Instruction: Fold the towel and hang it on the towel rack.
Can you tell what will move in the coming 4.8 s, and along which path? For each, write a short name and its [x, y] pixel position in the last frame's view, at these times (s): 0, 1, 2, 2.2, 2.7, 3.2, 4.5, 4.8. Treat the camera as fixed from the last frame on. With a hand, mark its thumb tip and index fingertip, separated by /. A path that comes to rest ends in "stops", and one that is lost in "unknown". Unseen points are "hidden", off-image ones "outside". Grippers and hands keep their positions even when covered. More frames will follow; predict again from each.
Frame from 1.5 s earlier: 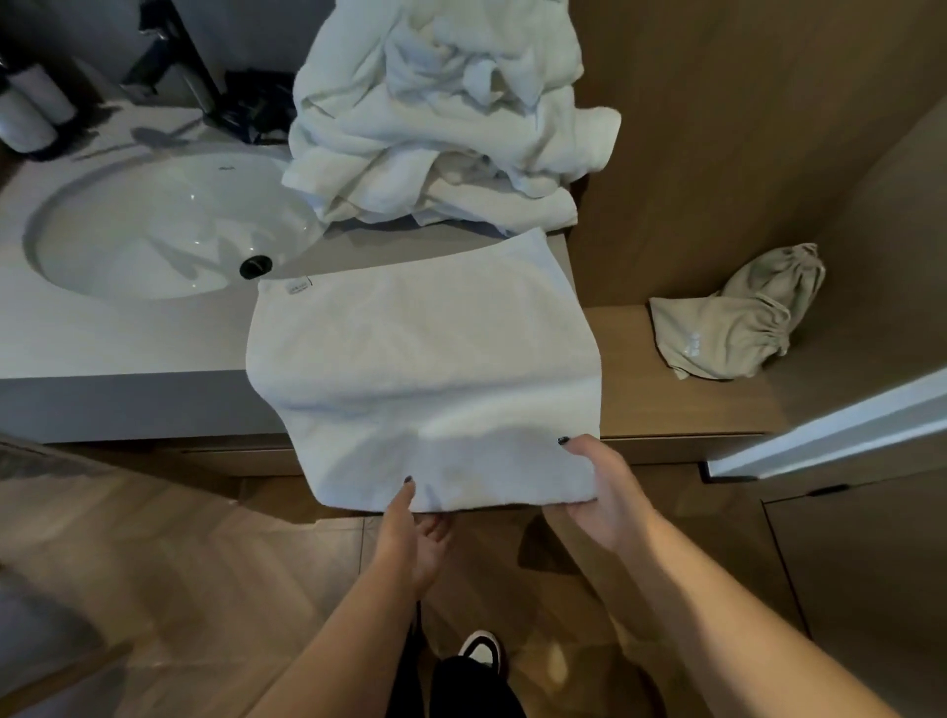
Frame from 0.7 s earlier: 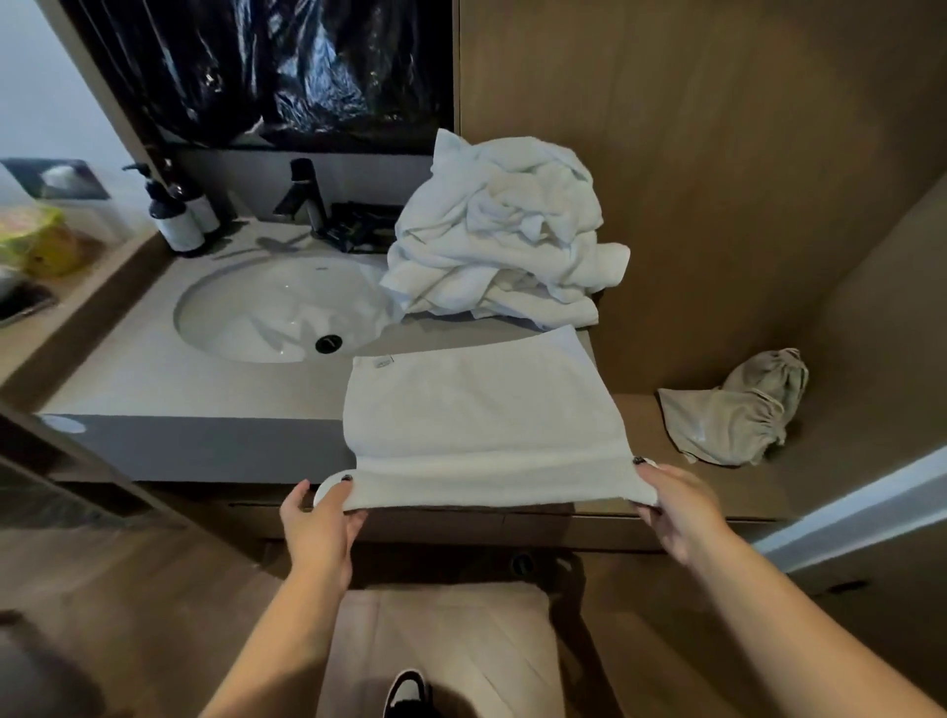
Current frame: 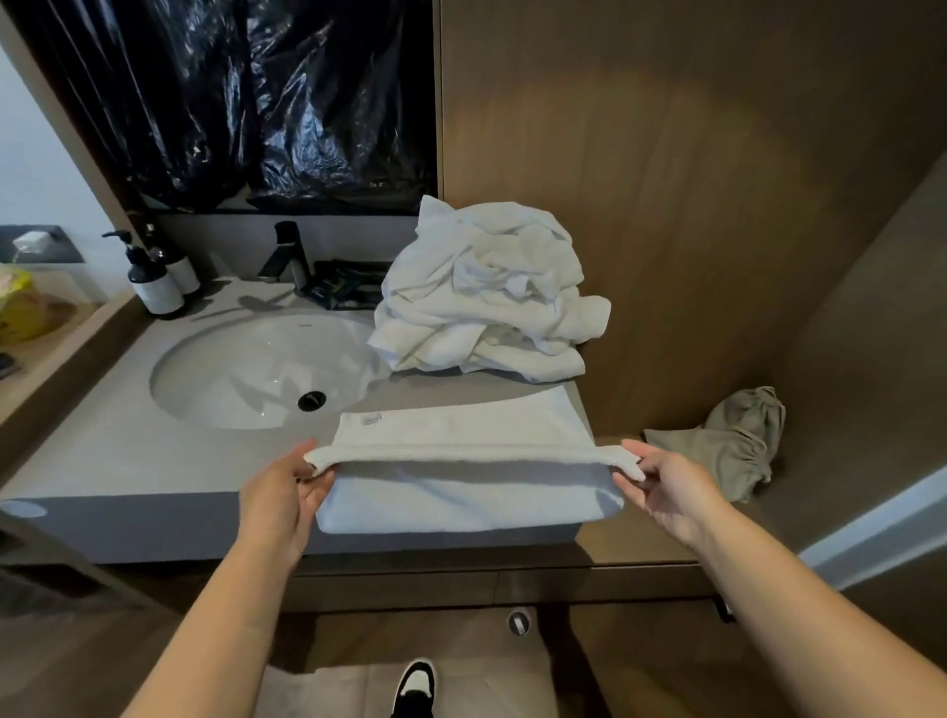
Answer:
white hand towel: [471, 466] [446, 457] [463, 441] [469, 441] [460, 433] stops
left hand: [312, 471]/[315, 445] [337, 408]/[329, 420] [435, 431]/[439, 397] [438, 435]/[443, 401] [437, 434]/[420, 386] [376, 414]/[353, 387] [353, 433]/[349, 453] [334, 429]/[337, 454]
right hand: [635, 468]/[620, 447] [564, 398]/[564, 402] [573, 387]/[577, 398] [573, 387]/[582, 389] [455, 422]/[461, 386] [485, 407]/[511, 376] [396, 380]/[399, 365] [426, 444]/[428, 412]

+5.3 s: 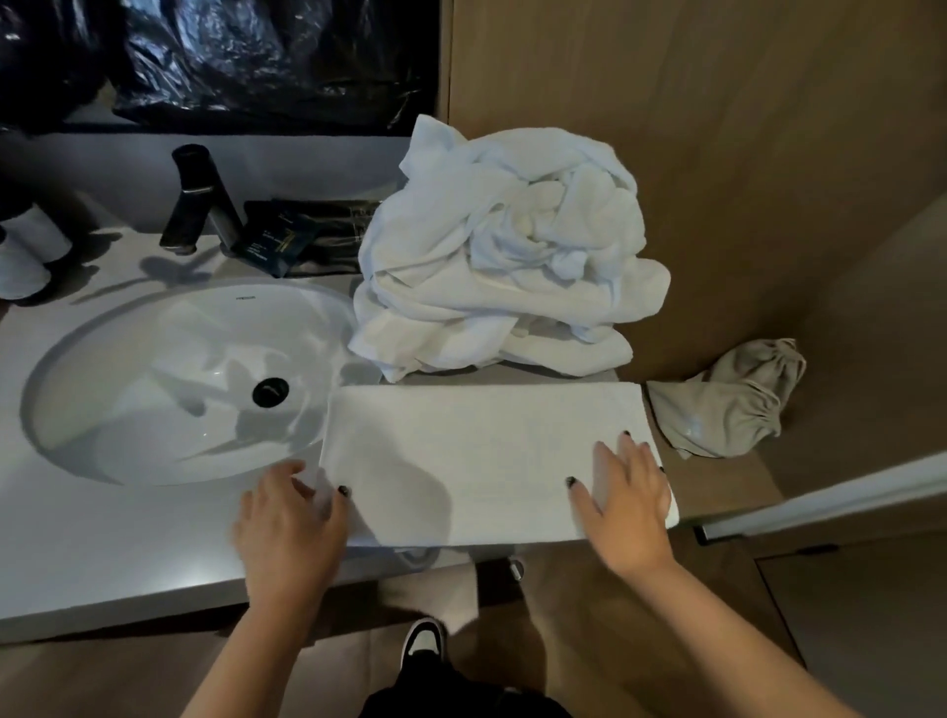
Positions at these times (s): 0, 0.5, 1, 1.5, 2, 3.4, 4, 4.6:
white hand towel: [496, 462] [496, 462] [496, 458] [497, 445] [520, 452] [498, 447] [505, 441] [501, 438]
left hand: [341, 495]/[305, 472] [534, 500]/[519, 438] [517, 547]/[513, 478] [472, 498]/[482, 465] [394, 504]/[396, 501] [350, 431]/[335, 450] [376, 435]/[371, 410] [447, 421]/[435, 390]
right hand: [575, 479]/[598, 442] [666, 509]/[672, 471] [607, 523]/[577, 458] [605, 491]/[589, 473] [642, 481]/[648, 474] [636, 401]/[653, 415] [627, 394]/[646, 398] [485, 425]/[481, 401]

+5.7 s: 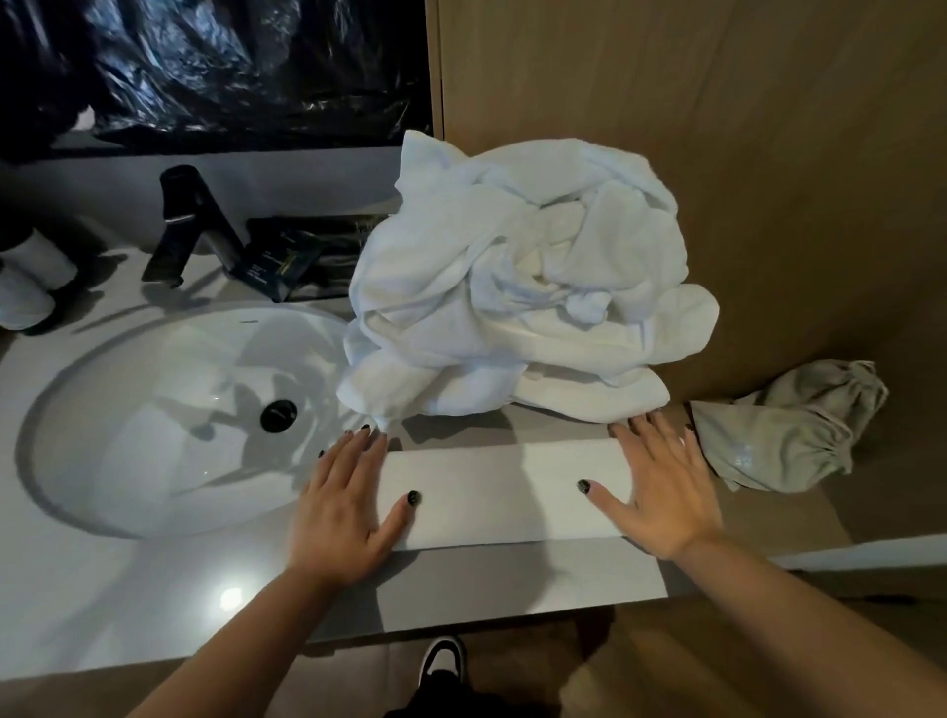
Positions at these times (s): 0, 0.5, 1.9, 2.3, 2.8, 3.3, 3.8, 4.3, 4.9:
right hand: [587, 473]/[615, 418] [638, 457]/[660, 424] unknown

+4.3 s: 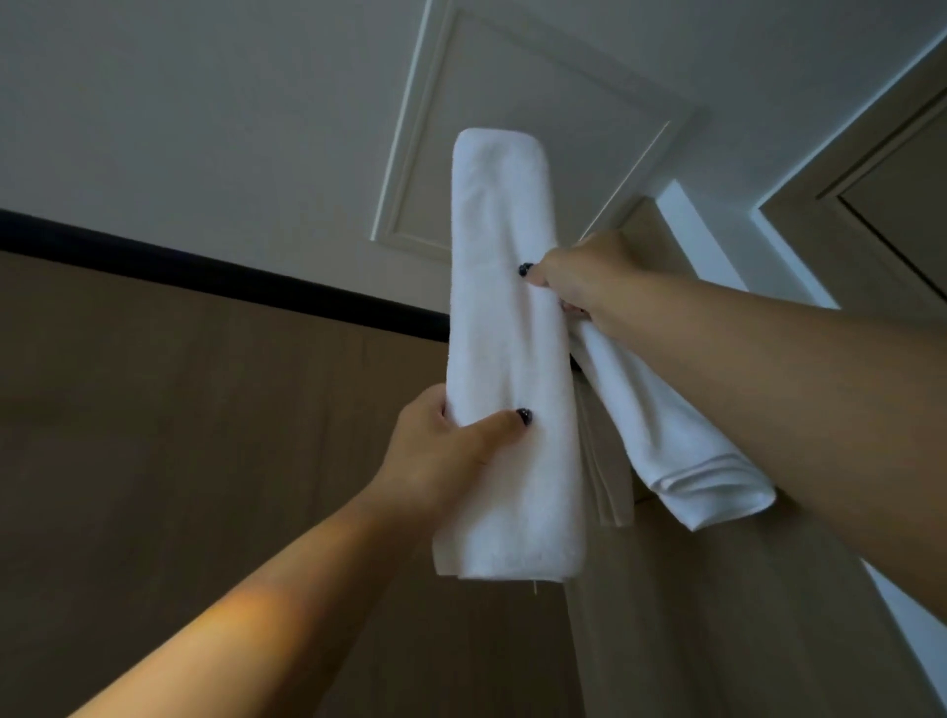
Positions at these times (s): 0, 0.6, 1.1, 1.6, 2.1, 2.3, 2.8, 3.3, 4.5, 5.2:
white hand towel: [511, 355] [500, 403] [500, 407] [501, 413] [489, 416] [508, 400] [527, 419] [589, 415] [573, 374] hidden
left hand: [524, 408]/[497, 388] [508, 433]/[483, 405] [466, 380]/[403, 341] [467, 415]/[473, 404] [451, 457]/[488, 440] [505, 411]/[506, 424] [480, 446]/[490, 452] [487, 435]/[474, 460] unknown
right hand: [527, 274]/[550, 275] [462, 283]/[469, 330] [453, 291]/[469, 317] [459, 442]/[455, 349] [502, 357]/[477, 318] [507, 390]/[543, 355] [513, 416]/[497, 439] [549, 444]/[533, 482] unknown

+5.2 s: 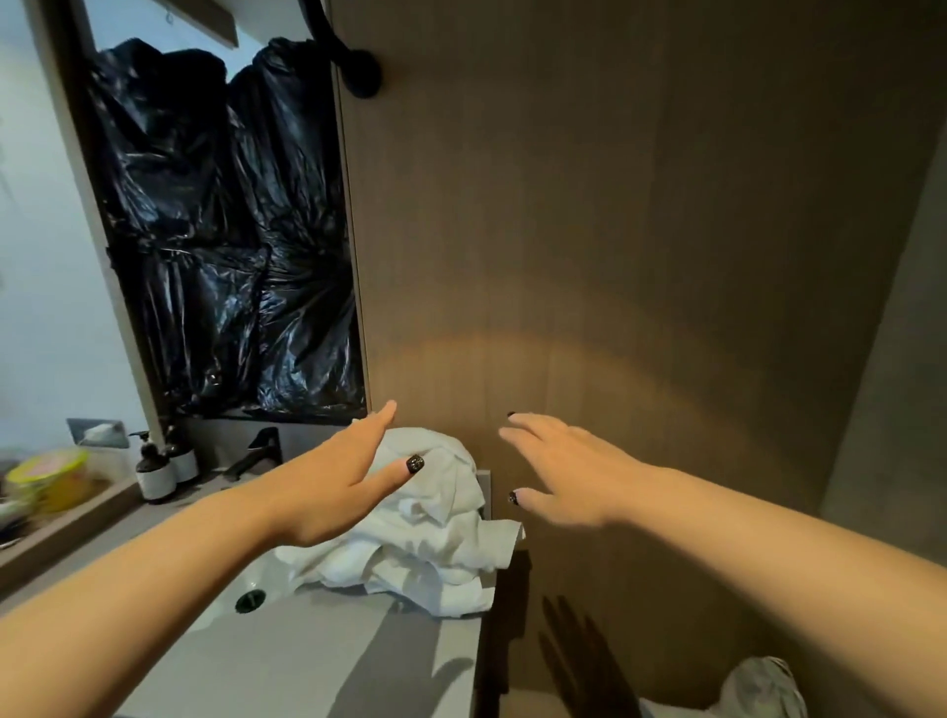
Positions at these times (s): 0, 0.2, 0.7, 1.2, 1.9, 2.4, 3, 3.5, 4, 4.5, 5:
crumpled white towel: [426, 489] [426, 489] [426, 489] [416, 481] [388, 360] [381, 418] [384, 559] outside outside outside outside
left hand: [416, 462]/[395, 396] [404, 414]/[380, 363] [357, 418]/[344, 370] [389, 442]/[392, 395] [367, 391]/[369, 392] [348, 421]/[360, 418] [328, 614]/[321, 613] [271, 701]/[262, 688] [266, 691]/[285, 632] [210, 702]/[215, 686] [199, 670]/[161, 664]
right hand: [507, 487]/[495, 419] [509, 454]/[490, 402] [436, 439]/[426, 407] [436, 457]/[451, 444] [425, 266]/[427, 273] [435, 286]/[453, 298] [465, 494]/[441, 508] [308, 669]/[290, 657] [245, 710]/[279, 631] [267, 650]/[248, 615] [286, 626]/[272, 635]

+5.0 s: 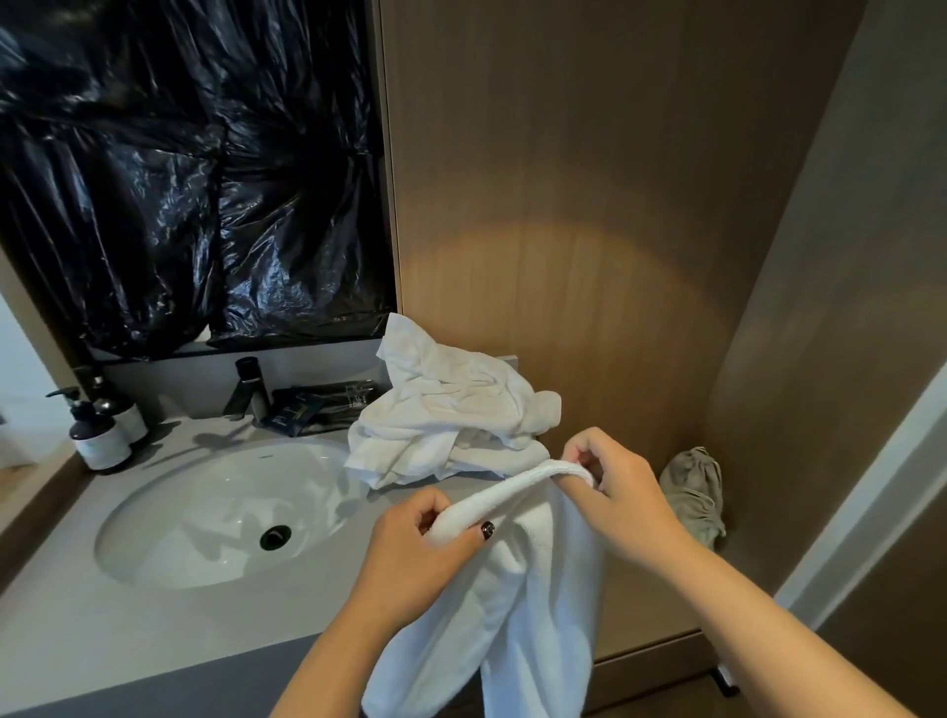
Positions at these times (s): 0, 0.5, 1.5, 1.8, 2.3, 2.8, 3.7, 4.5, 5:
crumpled white towel: [511, 592] [539, 563] [519, 584] [516, 600] [532, 612] [545, 596] [581, 626] [567, 647] [585, 668]
left hand: [482, 529]/[449, 536] [458, 545]/[429, 551] [397, 461]/[416, 471] [470, 512]/[477, 500] [485, 507]/[488, 511] [456, 502]/[454, 475] [549, 546]/[555, 549] [535, 525]/[556, 507] [568, 560]/[580, 560]
right hand: [556, 469]/[564, 473] [624, 429]/[609, 431] [545, 521]/[563, 531] [556, 495]/[529, 502] [546, 517]/[556, 512] [574, 496]/[564, 492] [560, 531]/[558, 527] [568, 524]/[564, 511] [602, 537]/[600, 534]

